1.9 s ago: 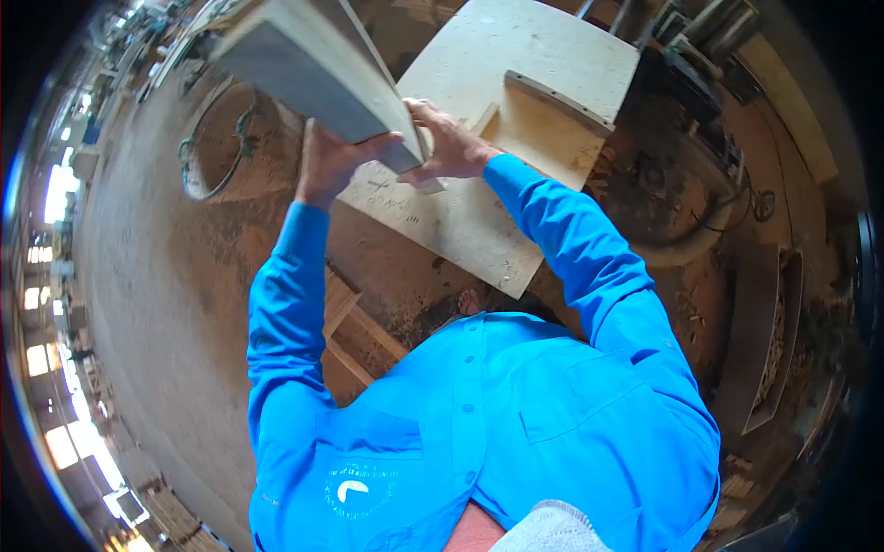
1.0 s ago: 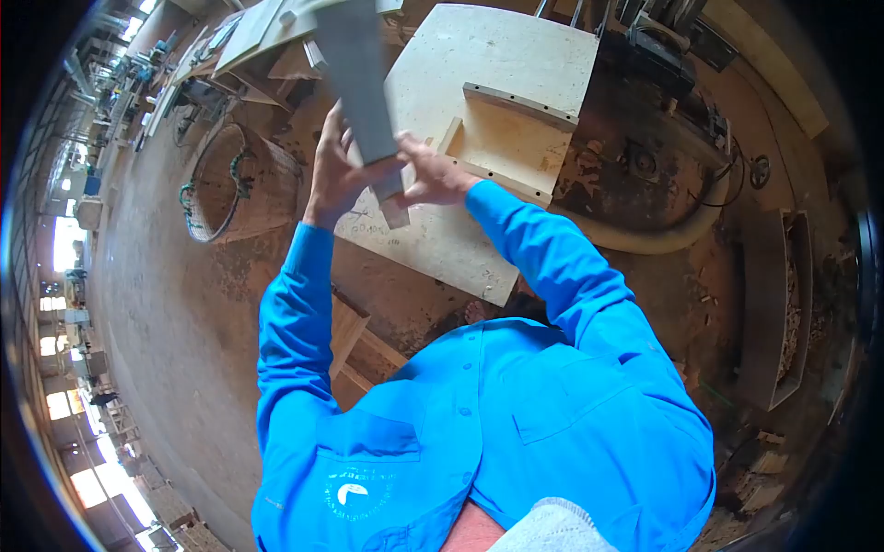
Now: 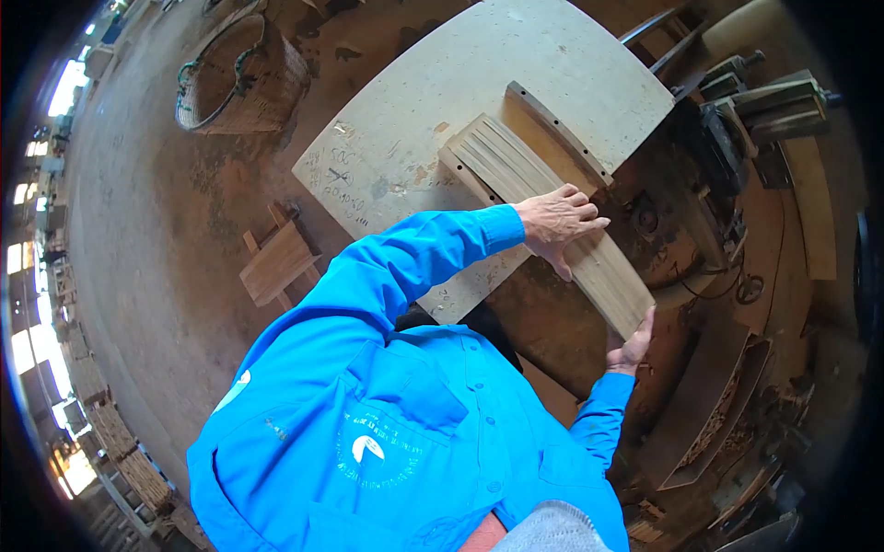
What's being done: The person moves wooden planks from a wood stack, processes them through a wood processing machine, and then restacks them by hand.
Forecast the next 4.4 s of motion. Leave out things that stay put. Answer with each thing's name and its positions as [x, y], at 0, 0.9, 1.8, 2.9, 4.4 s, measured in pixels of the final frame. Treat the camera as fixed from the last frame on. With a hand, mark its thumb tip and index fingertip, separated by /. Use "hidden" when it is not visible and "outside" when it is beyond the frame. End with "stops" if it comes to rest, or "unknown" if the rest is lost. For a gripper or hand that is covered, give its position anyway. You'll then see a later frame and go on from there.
bundle of wooden planks: [559, 221] [551, 214] [557, 217] [592, 242] [589, 252]
sliding saw table with wooden guide rails: [477, 145] [477, 145] [477, 145] [477, 145] [517, 138]
left hand: [566, 275]/[607, 219] [522, 251]/[568, 182] [535, 211]/[564, 175] [532, 229]/[583, 176] [525, 232]/[586, 187]
right hand: [654, 307]/[638, 291] [658, 293]/[642, 290] [652, 286]/[636, 289] [687, 305]/[669, 292] [604, 312]/[646, 278]

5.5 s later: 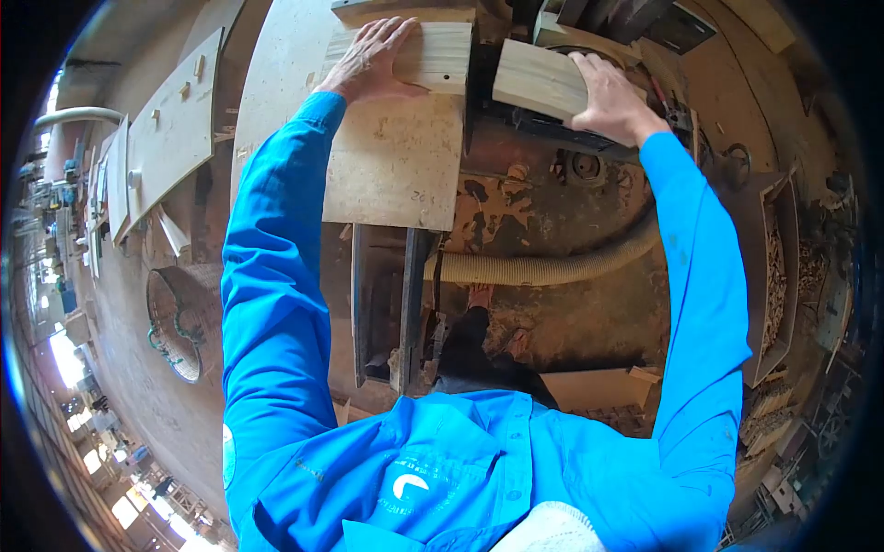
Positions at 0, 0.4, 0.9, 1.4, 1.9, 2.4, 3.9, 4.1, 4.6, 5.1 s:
bundle of wooden planks: [403, 55] [400, 49] [409, 59] [408, 67] [411, 62] outside [731, 441] [726, 446] [721, 449] [718, 451]
short bundle of wooden planks: [559, 86] [627, 234] [627, 319] [633, 245] [641, 217] [673, 241] [627, 503] [620, 506] [602, 494] [604, 496]
sliding saw table with wooden guide rails: [362, 69] [360, 61] [367, 80] [365, 73] [296, 200] stops
left hand: [419, 87]/[416, 16] [420, 87]/[418, 8] [420, 79]/[421, 20] [405, 84]/[427, 26] [401, 78]/[416, 21] [524, 18]/outside [738, 453]/[726, 449] [735, 459]/[721, 455] [729, 466]/[717, 452] [750, 444]/[732, 435]
right hand: [574, 120]/[575, 53] [625, 268]/[653, 212] [616, 335]/[646, 301] [623, 262]/[652, 234] [631, 229]/[656, 209] [664, 248]/[685, 252] [632, 506]/[627, 496] [628, 509]/[619, 499] [607, 497]/[599, 503] [595, 479]/[602, 490]

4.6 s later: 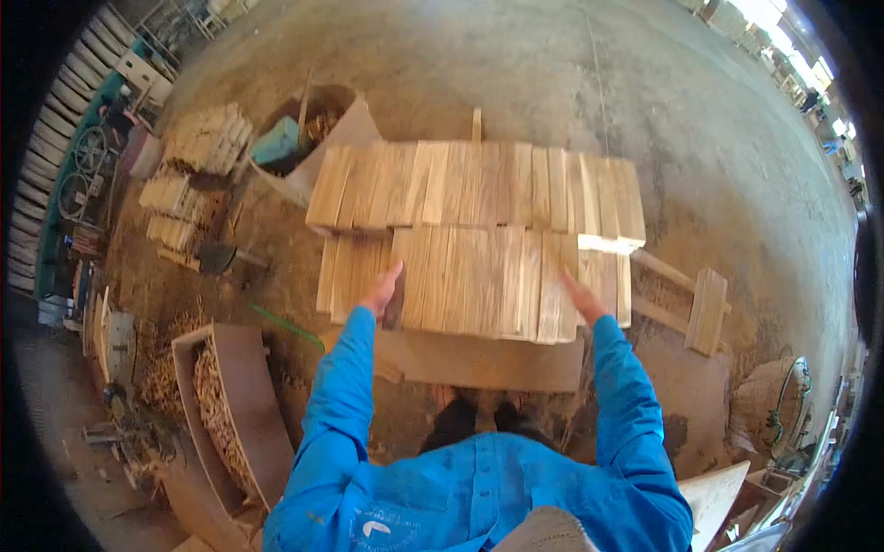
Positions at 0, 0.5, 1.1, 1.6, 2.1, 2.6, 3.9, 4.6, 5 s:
left hand: [399, 261]/[402, 271] [371, 286]/[383, 290] [363, 314]/[388, 298] [360, 316]/[385, 297] [359, 323]/[389, 317] [435, 362]/[440, 360] [515, 365]/[509, 356] [524, 353]/[522, 345] [554, 352]/[548, 346]
right hand: [565, 283]/[563, 267] [571, 303]/[559, 282] [601, 358]/[611, 337] [561, 431]/[572, 419] [449, 339]/[459, 320] [441, 336]/[451, 319] [441, 344]/[447, 331] [611, 473]/[605, 471] [598, 495]/[592, 491]

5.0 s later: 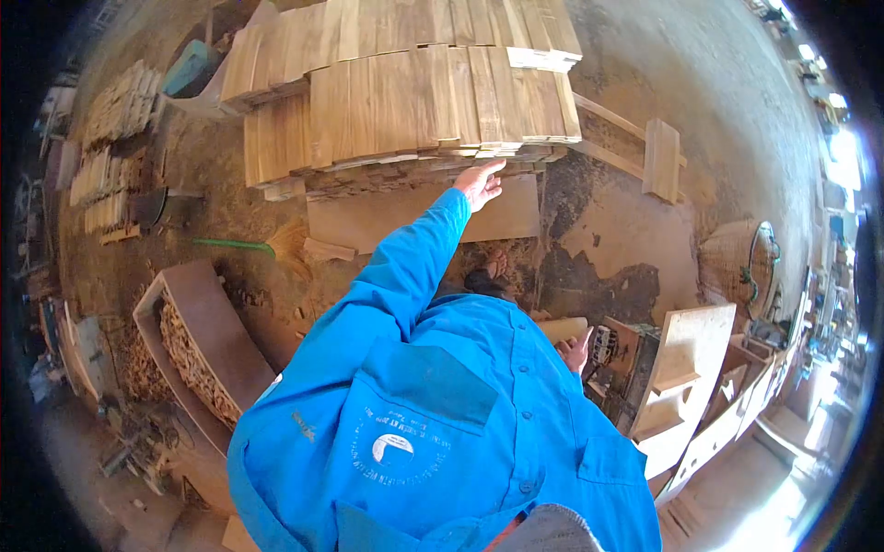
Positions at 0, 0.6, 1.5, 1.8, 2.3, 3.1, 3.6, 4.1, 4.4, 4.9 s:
bundle of wooden planks: [651, 159] [651, 159] [651, 159] [651, 159] [651, 159] [648, 160] [674, 169] [751, 236] [770, 309] [754, 388]
left hand: [504, 162]/[497, 163] [502, 156]/[502, 152] [602, 189]/[594, 188] [642, 176]/[639, 177] [653, 163]/[647, 159] [661, 157]/[655, 160] [691, 171]/[679, 172] [761, 234]/[752, 240] [800, 298]/[784, 307] [769, 378]/[747, 394]
right hand: [588, 330]/[580, 329] [681, 334]/[683, 322] [691, 317]/[704, 326] [726, 319]/[730, 337] [719, 310]/[715, 330] [716, 326]/[714, 340] [714, 322]/[713, 337] [736, 317]/[727, 333] [733, 341]/[727, 371] [779, 385]/[753, 417]

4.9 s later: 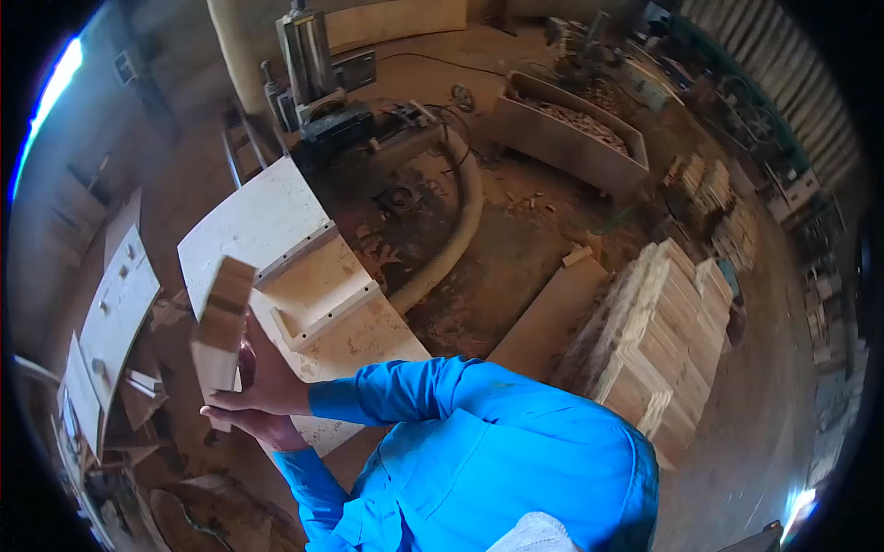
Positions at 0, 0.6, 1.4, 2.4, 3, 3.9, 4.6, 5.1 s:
bundle of wooden planks: [221, 338] [157, 348] [156, 364] [247, 251] [353, 221] [341, 253] [339, 246] [342, 229]
left hand: [196, 369]/[215, 330] [193, 406]/[170, 388] [204, 395]/[187, 373] [255, 354]/[211, 312] [343, 239]/[331, 202] [334, 246]/[309, 227] [332, 268]/[303, 232] [336, 257]/[306, 219]
right hand: [207, 346]/[227, 278] [173, 387]/[149, 304] [175, 396]/[135, 327] [251, 281]/[241, 245] [432, 165]/[423, 174] [401, 180]/[395, 187] [395, 174]/[399, 184] [405, 162]/[407, 177]

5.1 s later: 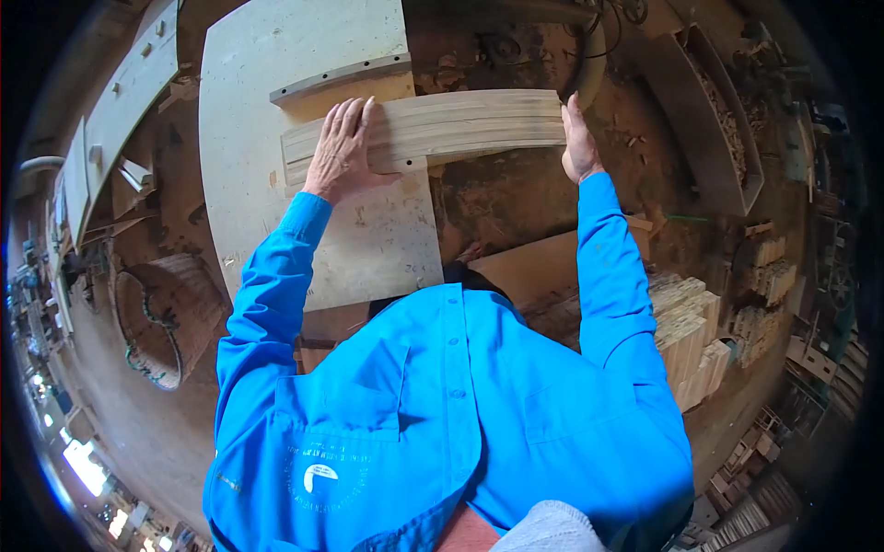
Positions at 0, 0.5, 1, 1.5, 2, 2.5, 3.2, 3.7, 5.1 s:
bundle of wooden planks: [425, 130] [446, 123] [421, 129] [414, 137] [403, 139] [350, 155] [355, 149] [363, 131] [585, 192]
short bundle of wooden planks: hidden hidden hidden hidden hidden [492, 138] [571, 300] [597, 284] [640, 366]
sliding saw table with wooden guide rails: [315, 152] [315, 152] [313, 139] [315, 143] [315, 152] [313, 164] [323, 163] [334, 155] [542, 141]
left hand: [394, 173]/[373, 97] [390, 171]/[371, 96] [389, 170]/[364, 96] [388, 177]/[365, 109] [387, 173]/[366, 115] [386, 169]/[364, 115] [388, 167]/[362, 102] [380, 153]/[376, 83] [569, 207]/[601, 161]
right hand: [580, 98]/[563, 100] [534, 133]/[561, 73] [511, 142]/[503, 80] [510, 154]/[505, 95] [507, 155]/[504, 98] [513, 165]/[514, 112] [560, 317]/[570, 297] [587, 301]/[596, 277] [635, 369]/[630, 355]

